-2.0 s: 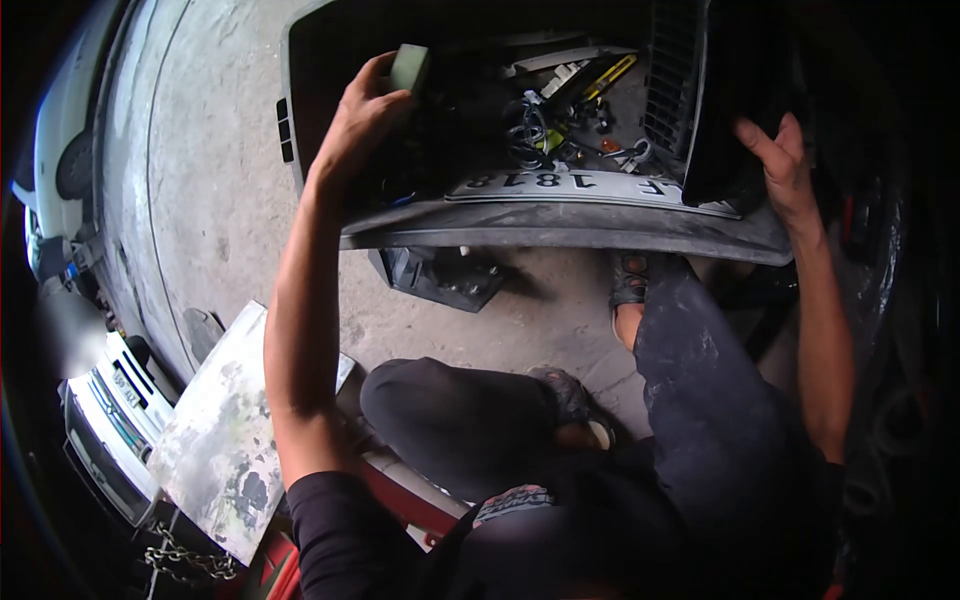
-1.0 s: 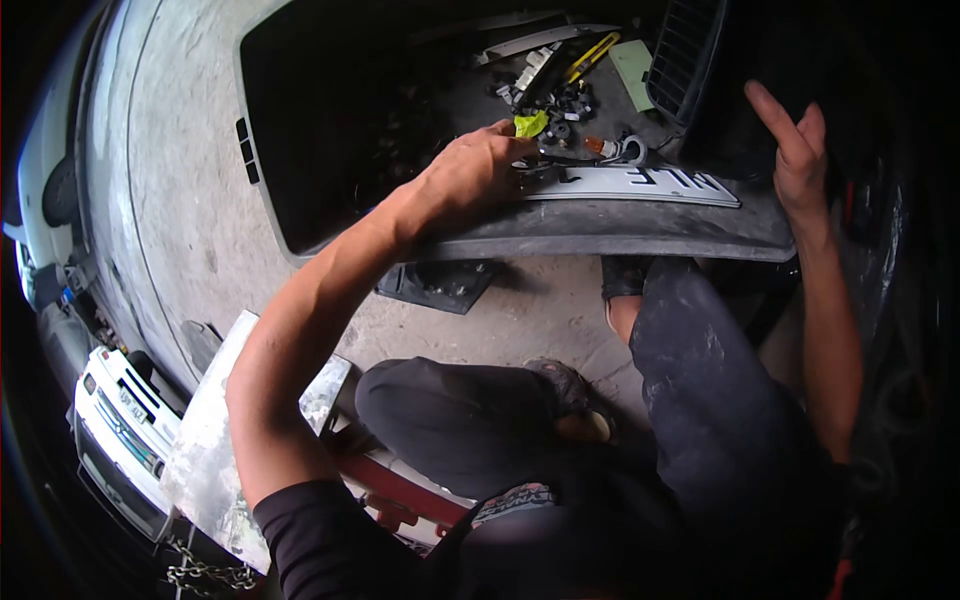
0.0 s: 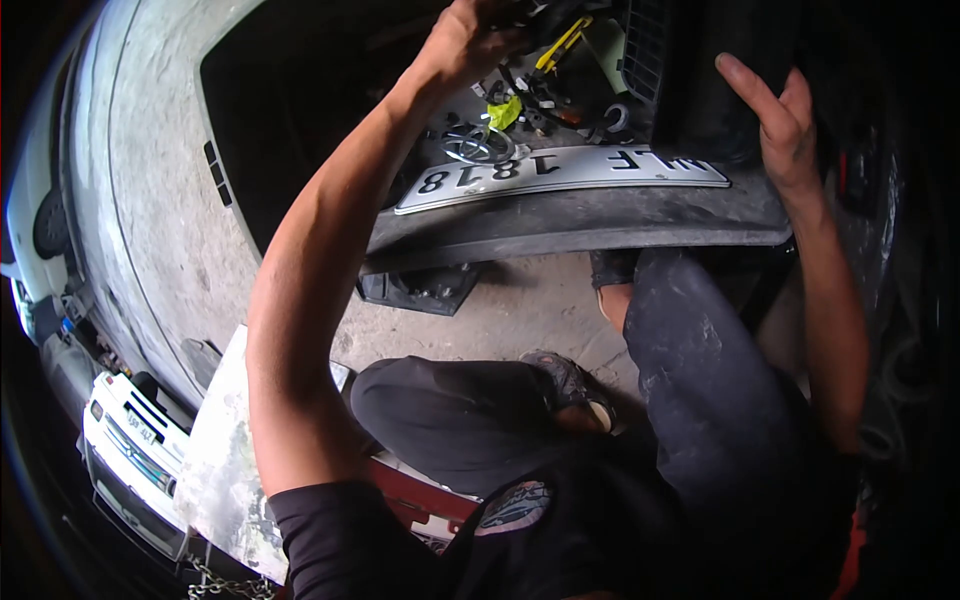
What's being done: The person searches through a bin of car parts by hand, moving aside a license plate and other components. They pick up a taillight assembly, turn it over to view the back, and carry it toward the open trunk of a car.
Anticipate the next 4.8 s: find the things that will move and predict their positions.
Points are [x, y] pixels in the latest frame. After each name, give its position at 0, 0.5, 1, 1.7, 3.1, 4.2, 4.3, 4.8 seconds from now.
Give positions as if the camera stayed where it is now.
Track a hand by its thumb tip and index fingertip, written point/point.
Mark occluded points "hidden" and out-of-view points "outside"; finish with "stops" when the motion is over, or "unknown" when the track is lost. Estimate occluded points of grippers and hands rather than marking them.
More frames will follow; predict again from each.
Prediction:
black plastic housing with grille: [694, 72] [693, 75] [693, 78] [693, 76] [693, 77] [696, 63] [695, 63] [703, 29]
chrome car emblem: [475, 144] [491, 150] [471, 141] [437, 82] hidden [443, 87] stops
left hand: [539, 39]/[528, 22] [492, 169]/[514, 136] [454, 152]/[491, 130] [477, 120]/[502, 84] [559, 72]/[564, 46] [436, 165]/[434, 134] [418, 164]/[418, 139] [629, 101]/[642, 61]
right hand: [751, 90]/[724, 57] [746, 88]/[723, 58] [743, 88]/[722, 58] [745, 85]/[719, 56] [746, 88]/[720, 58] [743, 79]/[719, 50] [748, 82]/[720, 54] [783, 90]/[751, 39]

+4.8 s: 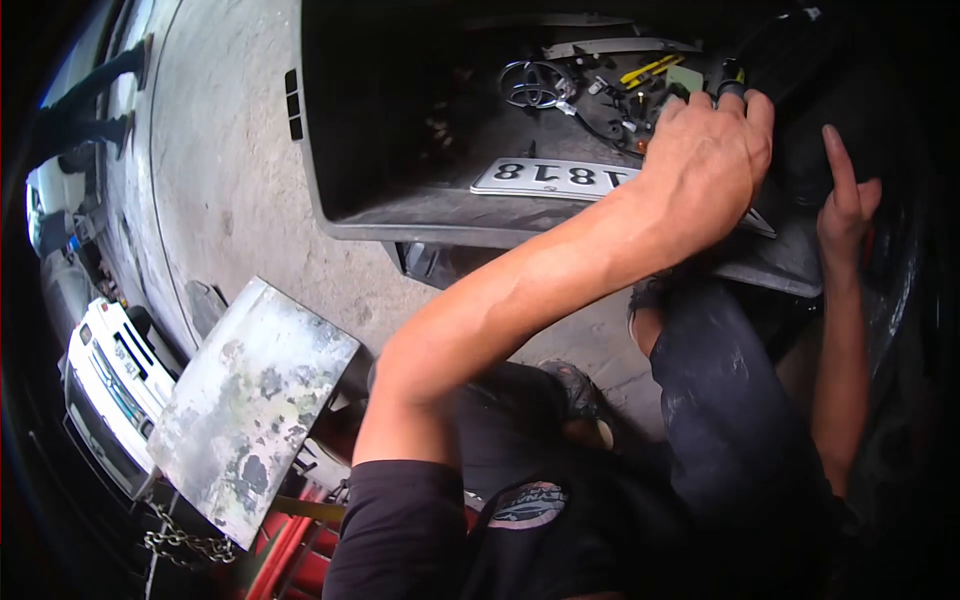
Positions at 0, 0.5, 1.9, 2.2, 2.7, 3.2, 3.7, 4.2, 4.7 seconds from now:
dark gray plastic bin: [570, 112] [570, 112] [583, 118] [588, 124] [574, 124] [570, 131] [567, 134] [566, 121] [569, 115]
black plastic housing with grille: [787, 97] [791, 103] [659, 133] stops
chrome car emblem: [531, 84] [531, 84] [554, 95] [546, 100] [581, 117] stops
left hand: [729, 146]/[746, 115] [731, 216]/[689, 105] [330, 163]/[318, 153] stops
right hand: [841, 166]/[826, 118] [774, 162]/[775, 138] [580, 84]/[573, 78] [561, 79]/[548, 72] [492, 114]/[450, 101] [467, 69]/[448, 54] [455, 55]/[437, 45] [514, 50]/[507, 45] [515, 53]/[503, 47]

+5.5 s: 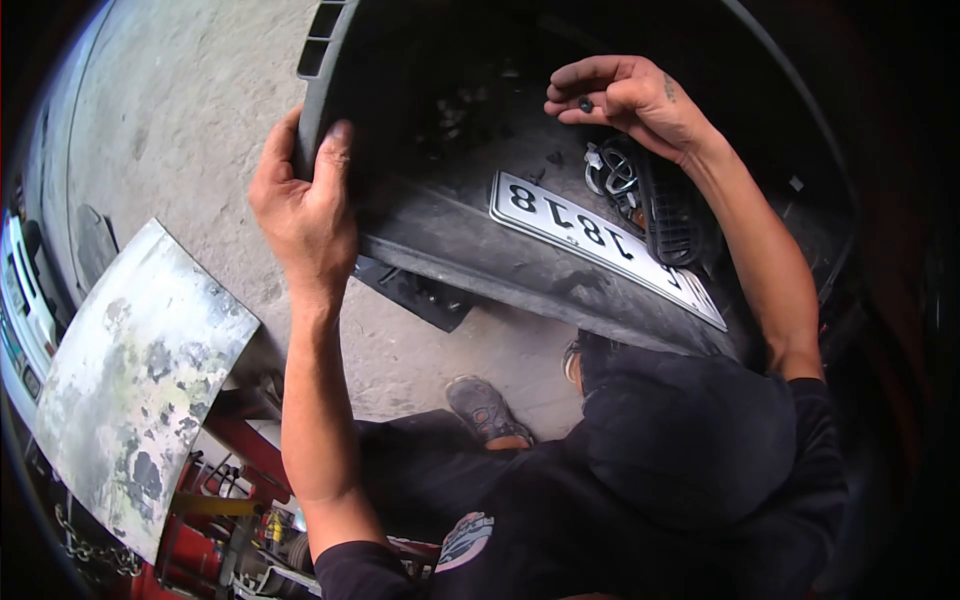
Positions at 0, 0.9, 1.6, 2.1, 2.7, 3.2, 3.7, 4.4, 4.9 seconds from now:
dark gray plastic bin: [585, 157] [569, 160] [553, 157] [543, 152] stops
small black clip: [585, 105] [567, 128] hidden hidden hidden hidden hidden hidden hidden
right hand: [608, 107]/[557, 78] [580, 120]/[550, 109] [525, 158]/[490, 141] [514, 152]/[474, 130] [495, 155]/[449, 144] [498, 154]/[448, 142] [511, 133]/[465, 108] [527, 95]/[479, 70] [515, 159]/[465, 144]

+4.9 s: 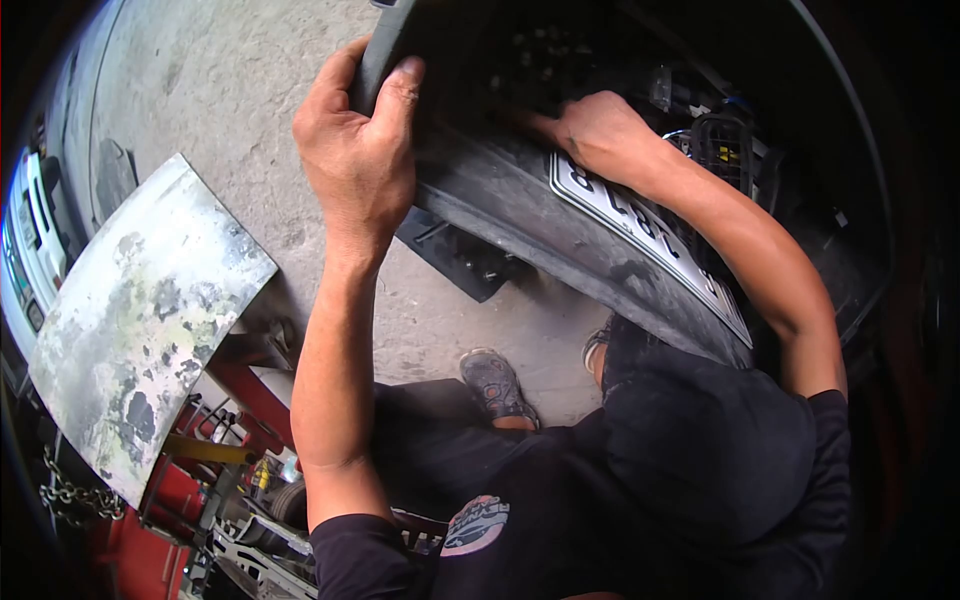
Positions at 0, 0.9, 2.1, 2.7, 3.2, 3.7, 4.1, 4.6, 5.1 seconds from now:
dark gray plastic bin: [627, 132] [636, 131] [639, 137] [646, 140] [646, 139] [624, 140] [634, 139] [690, 142] [690, 142]
black taillight assembly with wires: [462, 256] [462, 256] [462, 256] [462, 256] [462, 256] [462, 256] [462, 256] [438, 263] [475, 276]
left hand: [414, 64]/[395, 44] [415, 63]/[395, 43] [417, 60]/[395, 42] [426, 60]/[394, 44] [420, 59]/[393, 42] [423, 63]/[375, 45] [373, 71]/[348, 30] [415, 176]/[383, 154] [410, 163]/[401, 151]
right hand: [578, 135]/[527, 111] [601, 132]/[573, 90] [602, 74]/[592, 61] [631, 95]/[622, 79] [624, 70]/[608, 42] [620, 93]/[599, 74] [738, 340]/[712, 296] outside/[687, 592] outside

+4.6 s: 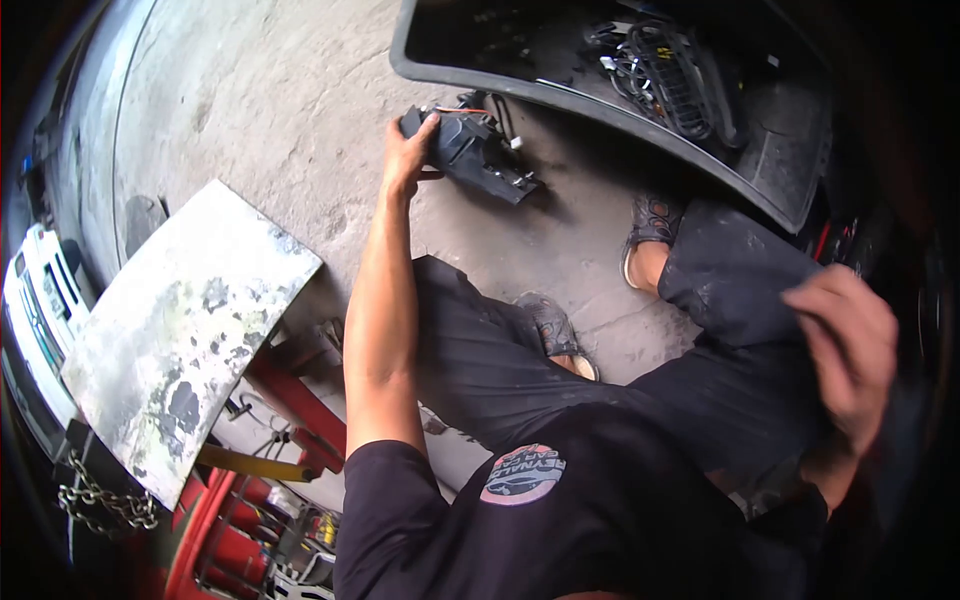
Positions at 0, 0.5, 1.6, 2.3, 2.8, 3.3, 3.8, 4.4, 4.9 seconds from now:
black taillight assembly with wires: [471, 150] [501, 164] hidden [494, 155] [498, 165] [501, 165] [492, 159] [488, 161] [484, 160]
right hand: [812, 324]/[810, 297] [744, 478]/[761, 451] [796, 475]/[809, 455] [801, 444]/[811, 431] [783, 418]/[796, 399] [784, 408]/[789, 397] [781, 383]/[789, 378] [798, 355]/[795, 341] [800, 348]/[797, 331]

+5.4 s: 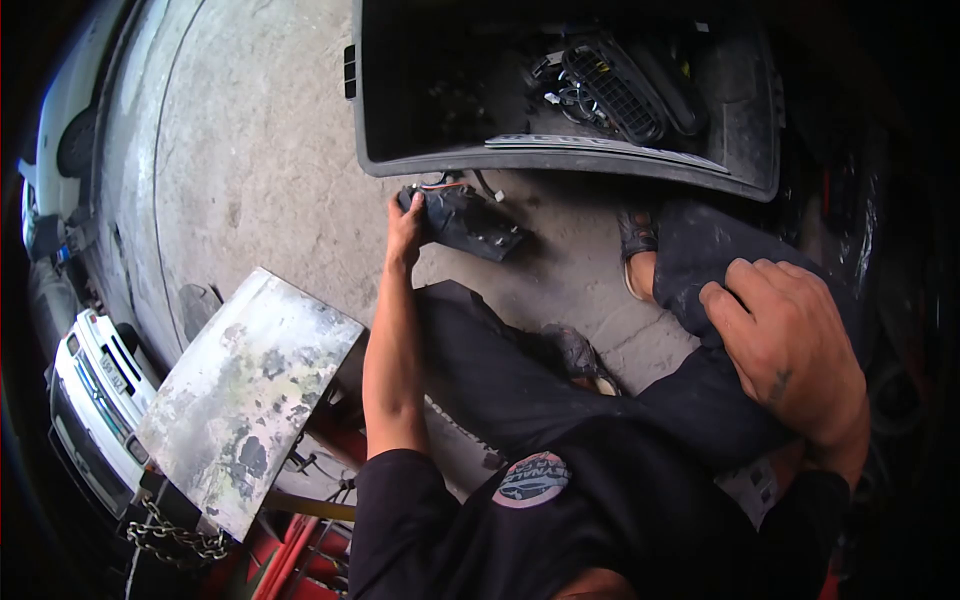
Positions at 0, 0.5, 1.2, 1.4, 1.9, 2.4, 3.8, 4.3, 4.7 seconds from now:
dark gray plastic bin: [567, 87] [567, 87] [567, 87] [567, 87] [567, 87] [567, 87] [576, 80] [584, 73] [584, 73]
black taillight assembly with wires: [461, 219] [463, 222] [464, 233] [463, 240] [461, 242] [463, 249] [579, 532] hidden hidden
left hand: [420, 192]/[411, 191] [419, 193]/[410, 190] [418, 200]/[412, 180] [415, 207]/[413, 186] [403, 211]/[405, 189] [405, 214]/[408, 192] [491, 343]/[537, 276] unknown
right hand: [732, 317]/[729, 303] [732, 310]/[725, 284] [724, 306]/[714, 279] [711, 301]/[701, 274] [700, 295]/[690, 275] [698, 291]/[685, 274] [640, 90]/[639, 84] unknown

